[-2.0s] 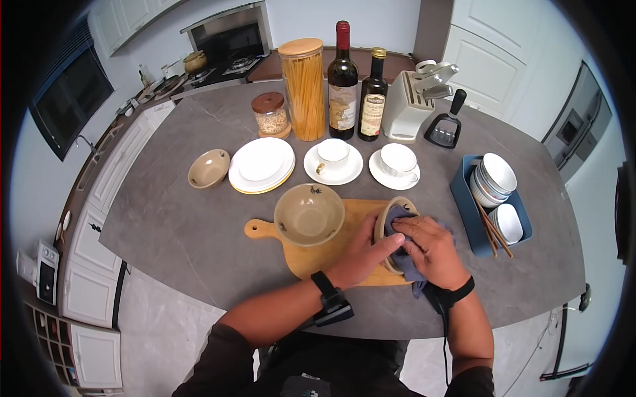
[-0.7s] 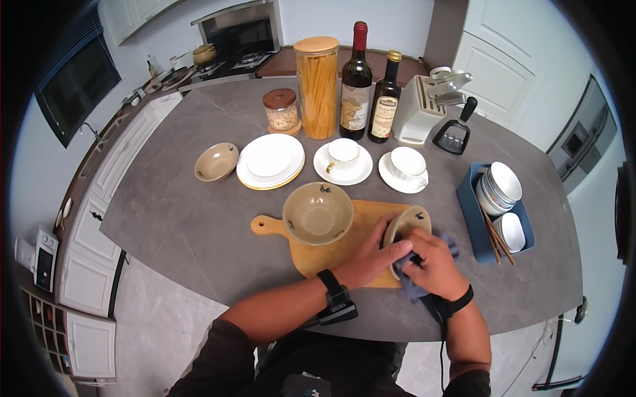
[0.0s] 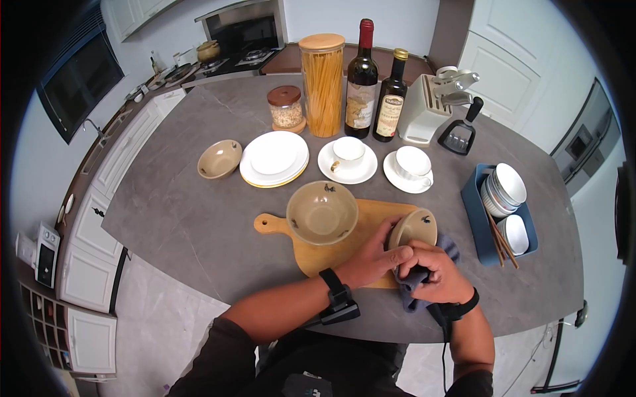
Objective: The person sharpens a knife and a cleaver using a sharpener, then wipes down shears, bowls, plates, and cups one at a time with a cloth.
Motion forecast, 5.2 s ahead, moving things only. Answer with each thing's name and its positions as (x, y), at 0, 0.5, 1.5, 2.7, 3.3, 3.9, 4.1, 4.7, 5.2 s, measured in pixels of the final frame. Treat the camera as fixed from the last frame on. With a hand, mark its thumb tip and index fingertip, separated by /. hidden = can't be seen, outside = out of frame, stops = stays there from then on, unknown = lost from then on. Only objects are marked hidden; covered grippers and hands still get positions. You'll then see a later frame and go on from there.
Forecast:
blue-grey cloth: (422, 270) (433, 250) (427, 254) (429, 258) (426, 265) stops
left hand: (409, 251)/(408, 219) (405, 237)/(409, 218) (417, 266)/(411, 211) (417, 269)/(407, 210) (408, 247)/(407, 223) (397, 239)/(395, 222) (400, 245)/(395, 226) (405, 247)/(402, 217) (404, 247)/(403, 218)
right hand: (413, 286)/(409, 272) (441, 238)/(439, 222) (425, 232)/(430, 234) (427, 237)/(425, 236) (427, 244)/(423, 240) stops

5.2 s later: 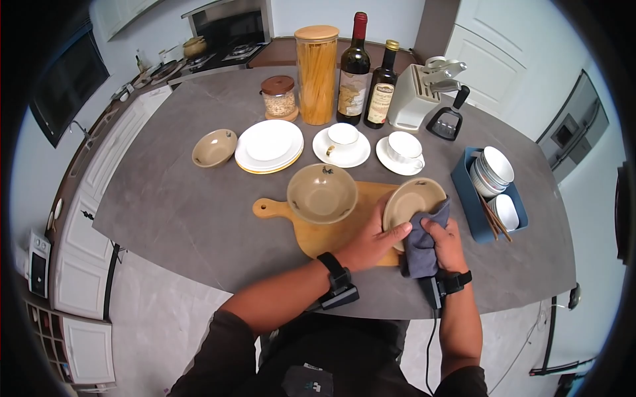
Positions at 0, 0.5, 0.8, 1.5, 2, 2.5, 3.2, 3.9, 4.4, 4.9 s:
beige ceramic bowl: (413, 212) (414, 215) (410, 218) (415, 216) (415, 216) (414, 206) (319, 166) (325, 187) stops
left hand: (405, 219)/(401, 194) (404, 220)/(403, 199) (399, 213)/(398, 205) (404, 215)/(403, 202) (405, 216)/(399, 210) (400, 212)/(398, 199) (298, 144)/(303, 152) (312, 172)/(300, 178) (309, 177)/(289, 180) (255, 135)/(241, 147)
right hand: (425, 221)/(418, 218) (427, 227)/(420, 217) (424, 230)/(417, 220) (427, 232)/(422, 214) (427, 232)/(422, 212) (422, 233)/(417, 222) stops

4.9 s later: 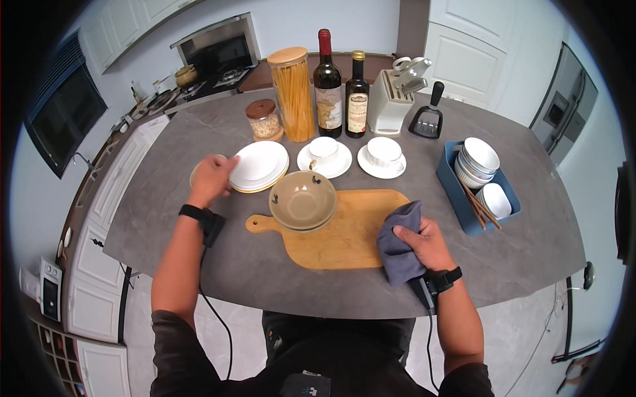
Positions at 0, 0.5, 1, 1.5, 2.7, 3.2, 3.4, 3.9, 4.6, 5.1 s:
beige ceramic bowl: (207, 173) (209, 172) (211, 151) (381, 232) (379, 218) stops
blue-grey cloth: (400, 243) (400, 242) (400, 241) (420, 210) (398, 219) stops
left hand: (239, 157)/(229, 169) (204, 185)/(201, 186) (197, 169)/(208, 166) (367, 234)/(366, 223) (361, 222)/(363, 196) (365, 226)/(366, 202) (366, 223)/(366, 197) (369, 229)/(366, 206) (372, 230)/(372, 216) (370, 231)/(369, 214)

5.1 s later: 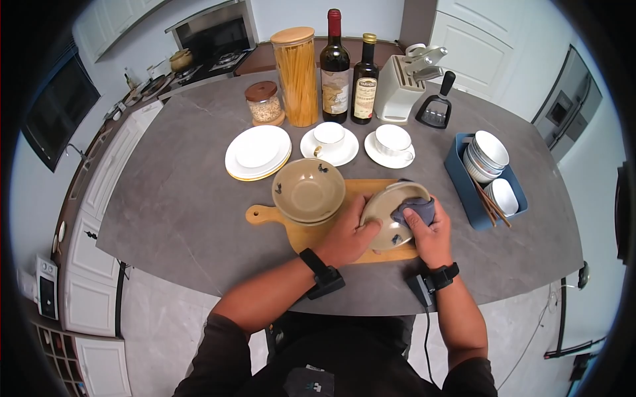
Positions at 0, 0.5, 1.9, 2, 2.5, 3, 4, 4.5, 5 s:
beige ceramic bowl: (395, 215) (393, 208) (387, 216) (385, 214) (387, 217) (387, 217) (381, 208) (391, 214) (398, 225)
blue-grey cloth: (415, 210) (410, 212) (412, 210) (413, 206) (413, 207) (414, 210) (409, 212) (430, 204) (442, 212)
left hand: (384, 226)/(382, 208) (381, 220)/(379, 200) (384, 213)/(387, 201) (381, 210)/(385, 198) (382, 210)/(389, 199) (382, 212)/(389, 201) (364, 194)/(388, 193) (370, 211)/(391, 202) (384, 215)/(398, 218)
right hand: (406, 211)/(411, 195) (403, 213)/(406, 197) (396, 248)/(388, 231) (398, 241)/(391, 222) (392, 240)/(389, 219) (394, 234)/(391, 216) (396, 255)/(391, 233) (436, 208)/(420, 196) (440, 221)/(420, 198)

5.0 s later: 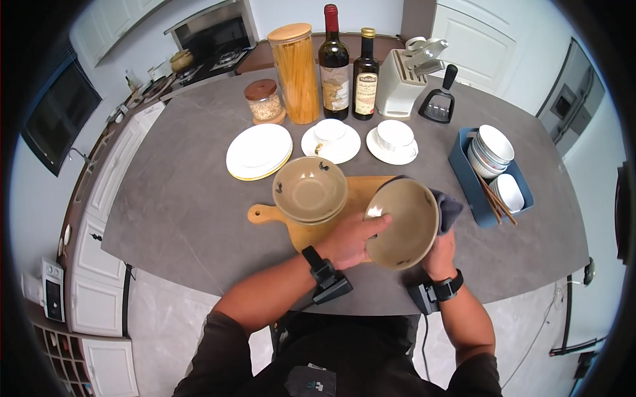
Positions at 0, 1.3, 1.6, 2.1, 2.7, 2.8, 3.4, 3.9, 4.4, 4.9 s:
beige ceramic bowl: (400, 223) (414, 211) (402, 210) (403, 211) (408, 208) (405, 206) (407, 211) (400, 218) (394, 223) (404, 224)
blue-grey cloth: (445, 209) (444, 222) (432, 220) (435, 219) (440, 209) (434, 210) (434, 200) (421, 201) (405, 210) (435, 211)
left hand: (386, 214)/(401, 216) (381, 203)/(407, 213) (396, 222)/(403, 216) (399, 225)/(404, 218) (406, 238)/(407, 227) (403, 234)/(405, 226) (402, 244)/(400, 233) (398, 245)/(401, 234) (397, 244)/(399, 235) (399, 242)/(402, 230)
right hand: (443, 220)/(423, 195) (450, 214)/(435, 181) (435, 214)/(420, 187) (439, 211)/(425, 184) (441, 201)/(436, 193) (436, 209)/(431, 198) (437, 189)/(425, 190) (419, 212)/(418, 186) (407, 239)/(392, 212) (437, 196)/(424, 193)

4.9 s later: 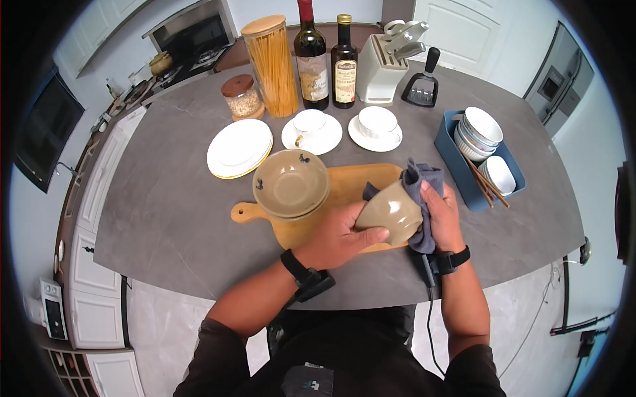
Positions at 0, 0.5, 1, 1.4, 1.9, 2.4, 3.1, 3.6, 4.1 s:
beige ceramic bowl: (391, 213) (380, 219) (383, 217) (384, 210) (381, 218) (379, 220) (384, 218) (384, 224) (379, 219)
blue-grey cloth: (422, 198) (384, 216) (409, 198) (413, 194) (396, 202) (392, 210) (415, 194) (405, 200) (411, 191)
left hand: (386, 233)/(389, 220) (381, 242)/(383, 226) (386, 238)/(388, 217) (385, 234)/(388, 213) (384, 239)/(385, 218) (383, 241)/(383, 220) (383, 237)/(385, 216) (386, 241)/(386, 224) (381, 235)/(382, 209)
right hand: (423, 182)/(410, 180) (383, 231)/(372, 206) (407, 207)/(405, 182) (410, 184)/(403, 173) (400, 208)/(397, 182) (402, 214)/(397, 183) (404, 201)/(399, 187) (408, 200)/(407, 186) (407, 184)/(402, 180)

